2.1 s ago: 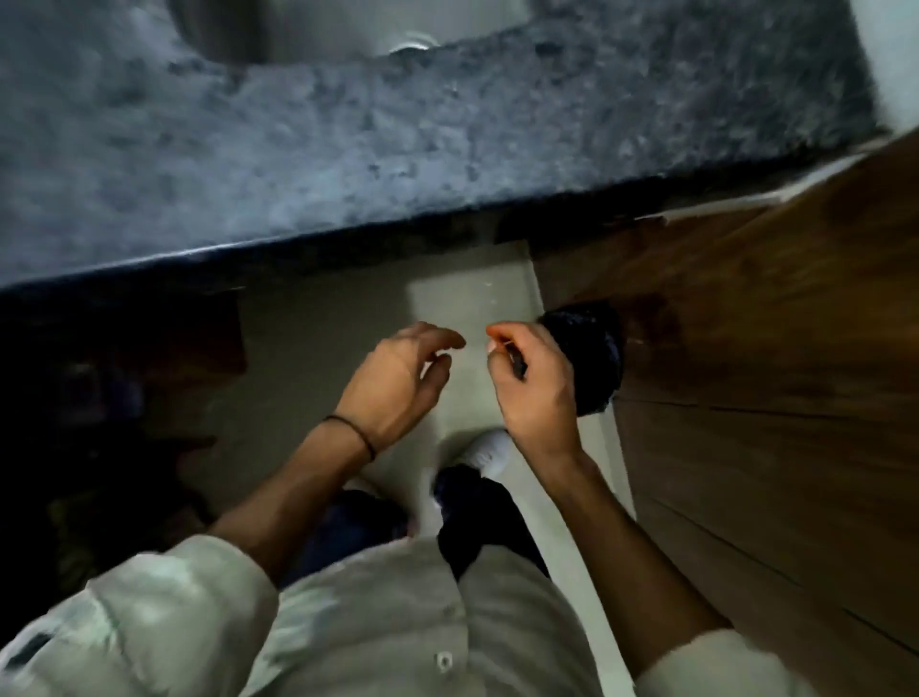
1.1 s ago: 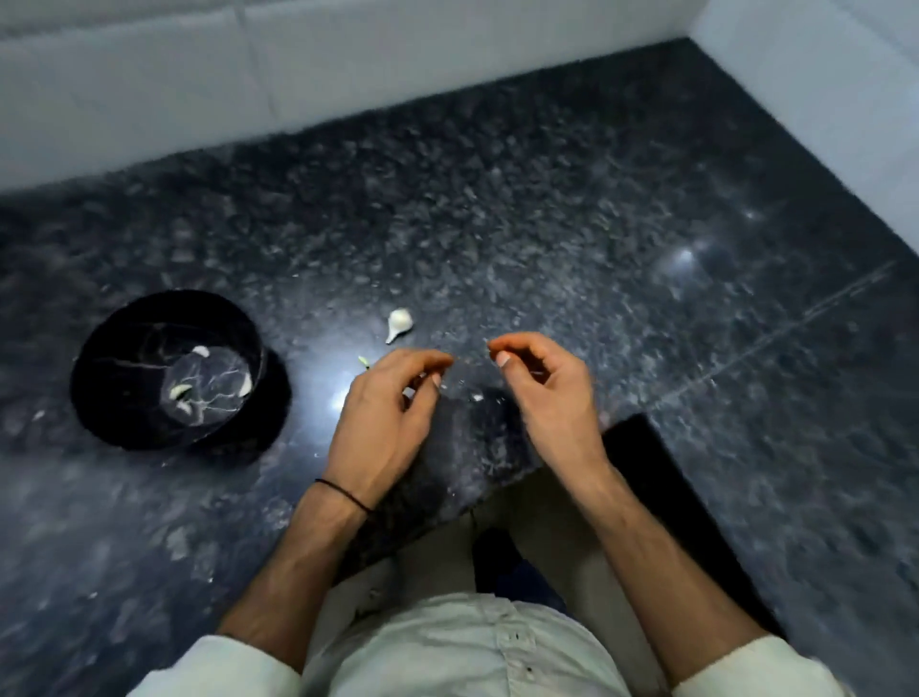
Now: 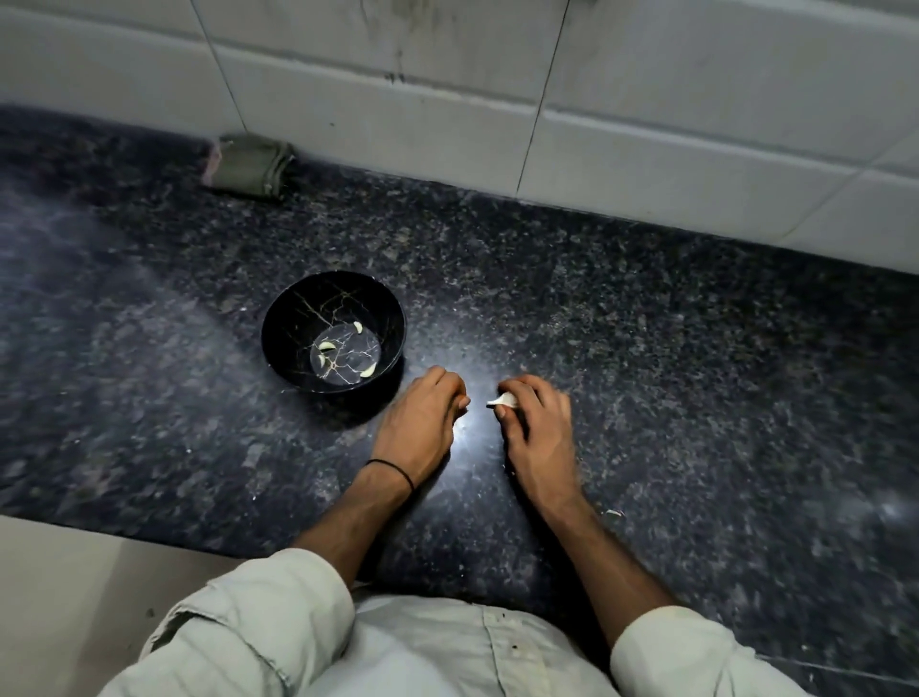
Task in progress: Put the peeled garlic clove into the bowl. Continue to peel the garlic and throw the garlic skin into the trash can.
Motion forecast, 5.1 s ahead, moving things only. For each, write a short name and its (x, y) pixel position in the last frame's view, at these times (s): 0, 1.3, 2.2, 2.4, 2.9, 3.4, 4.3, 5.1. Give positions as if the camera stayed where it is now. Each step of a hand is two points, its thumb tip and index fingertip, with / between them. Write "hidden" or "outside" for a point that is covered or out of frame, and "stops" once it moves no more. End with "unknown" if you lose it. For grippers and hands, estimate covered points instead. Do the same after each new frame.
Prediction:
small white garlic bulb: (505, 401) (529, 398) (526, 405) (522, 403) (520, 398) (519, 390) (502, 393) (462, 375)
garlic clove: hidden hidden hidden hidden hidden hidden (540, 421) (511, 447)
left hand: (465, 394)/(458, 400) (520, 399)/(530, 376) (525, 411)/(533, 395) (515, 410)/(528, 393) (510, 405)/(528, 385) (513, 395)/(534, 380) (503, 404)/(509, 387) (500, 447)/(510, 446)
right hand: (504, 403)/(502, 386) (544, 391)/(530, 396) (545, 406)/(538, 406) (537, 405)/(535, 406) (530, 400)/(533, 406) (528, 393)/(527, 392) (542, 425)/(537, 415) (519, 446)/(519, 440)

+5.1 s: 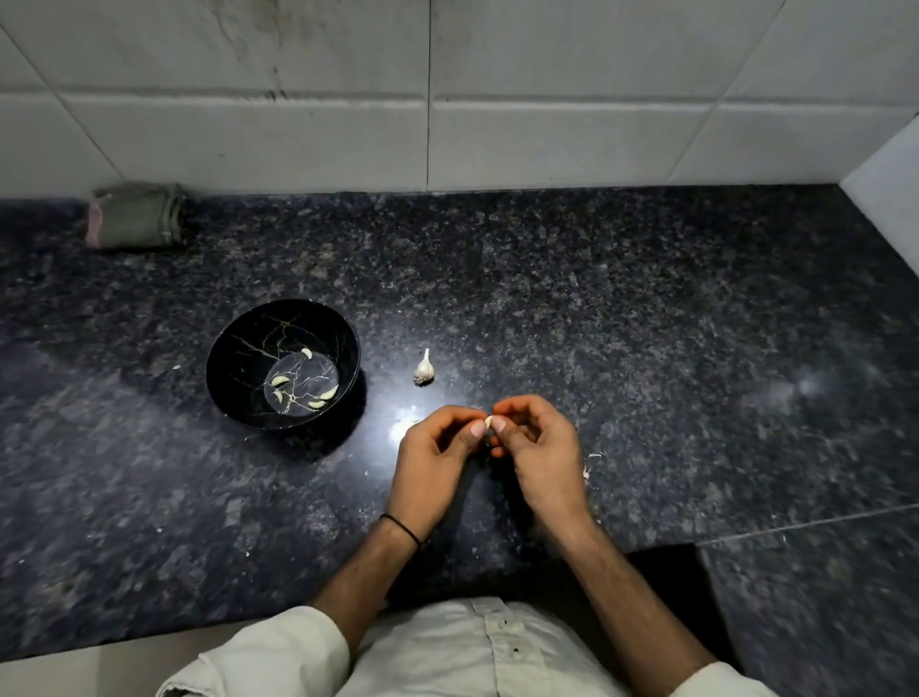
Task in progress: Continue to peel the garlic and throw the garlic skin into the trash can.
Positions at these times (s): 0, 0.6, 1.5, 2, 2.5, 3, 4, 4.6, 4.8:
garlic clove: (488, 423) (492, 419) (504, 400) (492, 393) (497, 402) (499, 402) (491, 392) (497, 400) (495, 404)
left hand: (479, 425)/(487, 422) (484, 428)/(489, 421) (495, 407)/(500, 403) (486, 400)/(490, 395) (487, 409)/(497, 401) (485, 408)/(497, 402) (484, 396)/(492, 395) (488, 395)/(498, 398) (481, 393)/(498, 403)
right hand: (496, 419)/(494, 414) (495, 420)/(491, 425) (510, 405)/(514, 407) (523, 408)/(524, 411) (507, 403)/(502, 408) (503, 407)/(500, 416) (525, 404)/(532, 424) (510, 397)/(506, 403) (507, 401)/(503, 409)

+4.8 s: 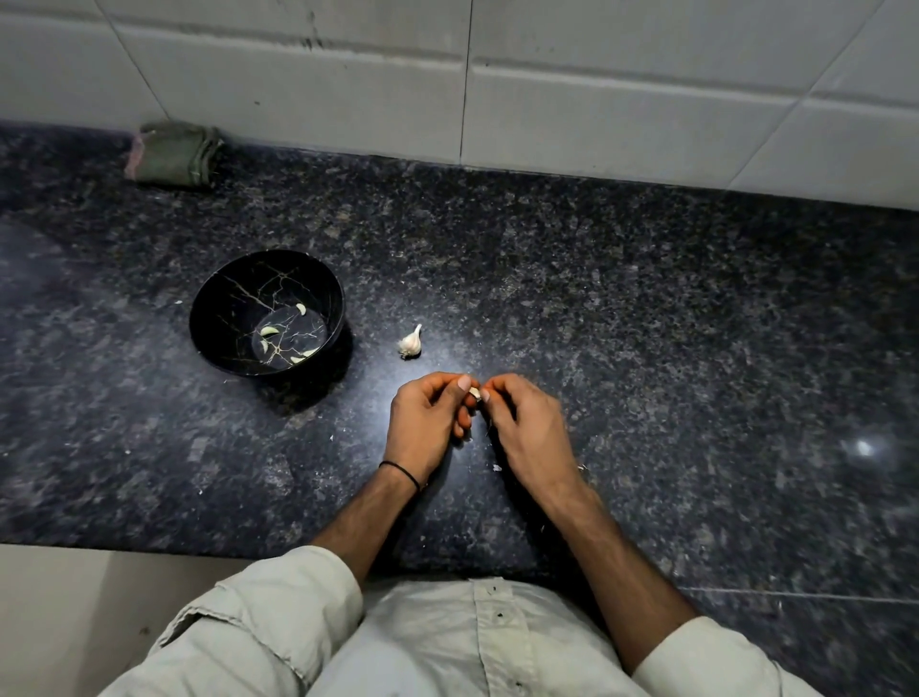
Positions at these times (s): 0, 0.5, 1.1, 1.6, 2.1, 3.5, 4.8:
right hand: (488, 391)/(483, 399) (486, 391)/(485, 397) (481, 391)/(485, 398) (490, 382)/(489, 391) (497, 377)/(498, 387) (493, 397)/(484, 401) (493, 404)/(485, 410)

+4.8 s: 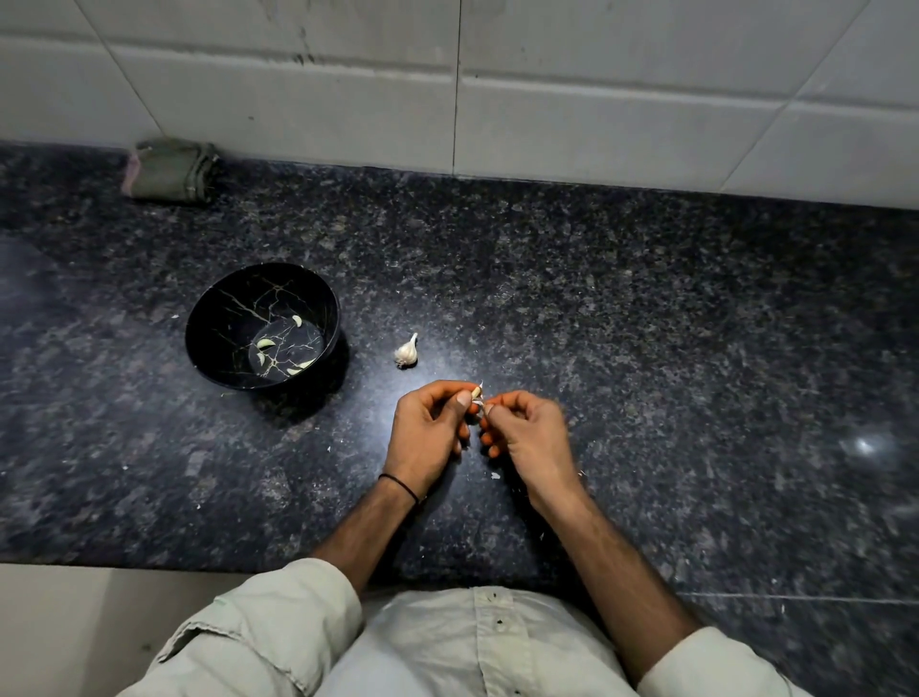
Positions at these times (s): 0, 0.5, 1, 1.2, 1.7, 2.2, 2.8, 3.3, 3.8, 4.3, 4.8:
left hand: (463, 395)/(477, 392) (466, 397)/(479, 393) (472, 398)/(481, 402) (471, 404)/(478, 408) (475, 407)/(471, 410) (477, 401)/(471, 414) (483, 404)/(479, 411) (472, 398)/(477, 402) (466, 394)/(470, 404) (461, 392)/(464, 404) (451, 387)/(458, 396)
right hand: (490, 411)/(482, 418) (486, 396)/(494, 406) (491, 393)/(489, 400) (489, 396)/(487, 400) (484, 398)/(482, 403) (490, 391)/(487, 404) (496, 384)/(483, 400) (489, 383)/(483, 405) (479, 395)/(473, 407) (483, 402)/(482, 415) (484, 401)/(493, 412)

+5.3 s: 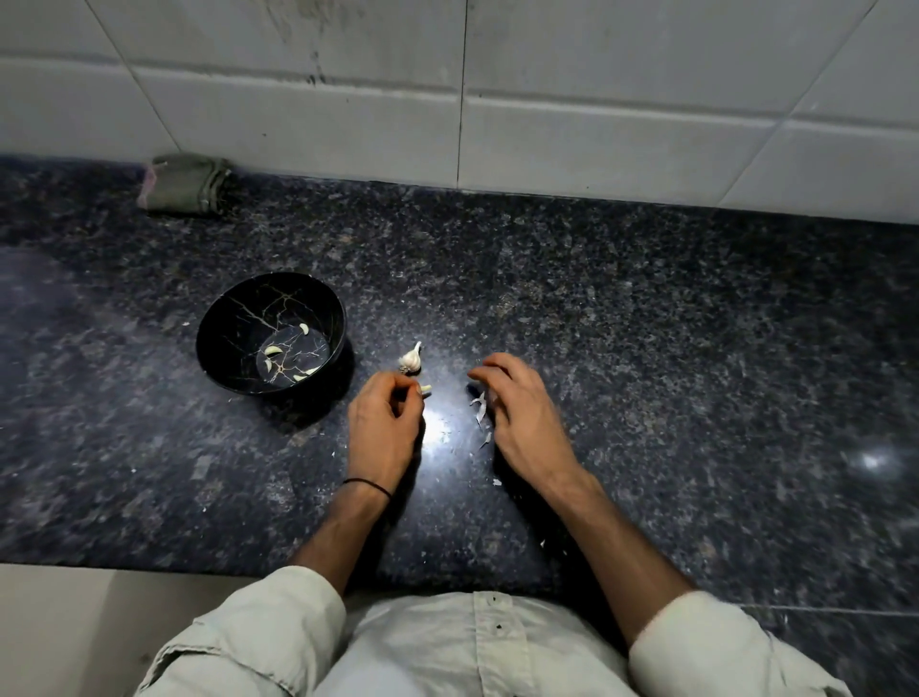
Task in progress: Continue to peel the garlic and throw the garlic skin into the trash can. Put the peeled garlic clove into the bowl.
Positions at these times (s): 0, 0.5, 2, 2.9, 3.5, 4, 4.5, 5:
papery garlic skin: (480, 407) hidden (731, 572) outside outside hidden hidden hidden
left hand: (413, 389)/(415, 390) (399, 421)/(409, 409) (649, 531)/(671, 543) outside outside outside outside outside
right hand: (499, 397)/(475, 373) (513, 482)/(489, 456) (728, 586)/(757, 573) outside outside outside outside outside

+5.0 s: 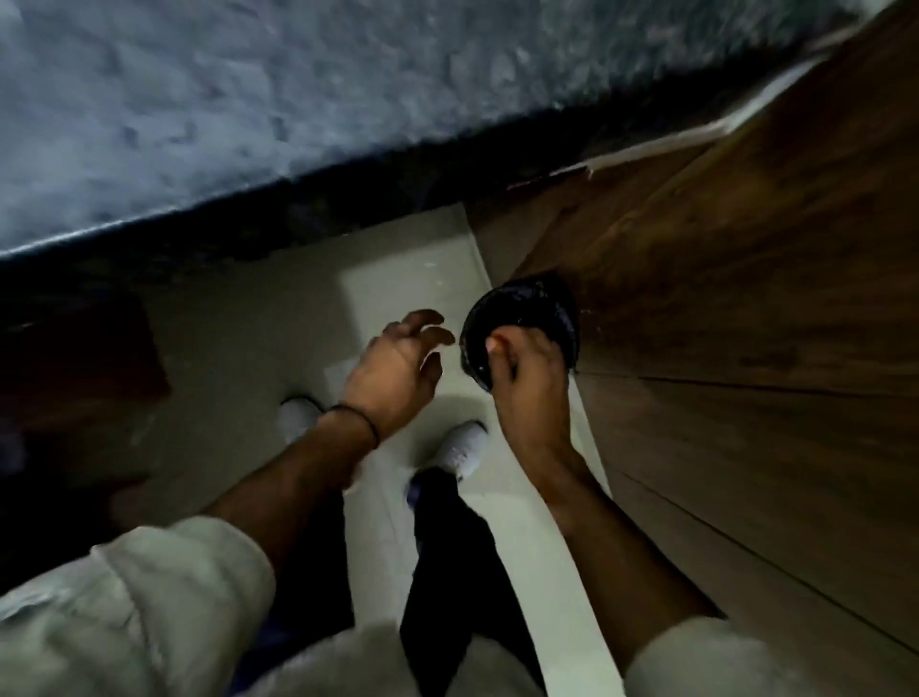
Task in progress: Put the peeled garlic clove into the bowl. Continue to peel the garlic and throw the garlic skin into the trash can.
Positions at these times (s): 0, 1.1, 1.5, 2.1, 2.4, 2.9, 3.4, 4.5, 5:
left hand: (435, 358)/(450, 349) outside outside outside outside outside outside outside outside
right hand: (498, 343)/(495, 342) outside outside outside outside outside outside outside outside

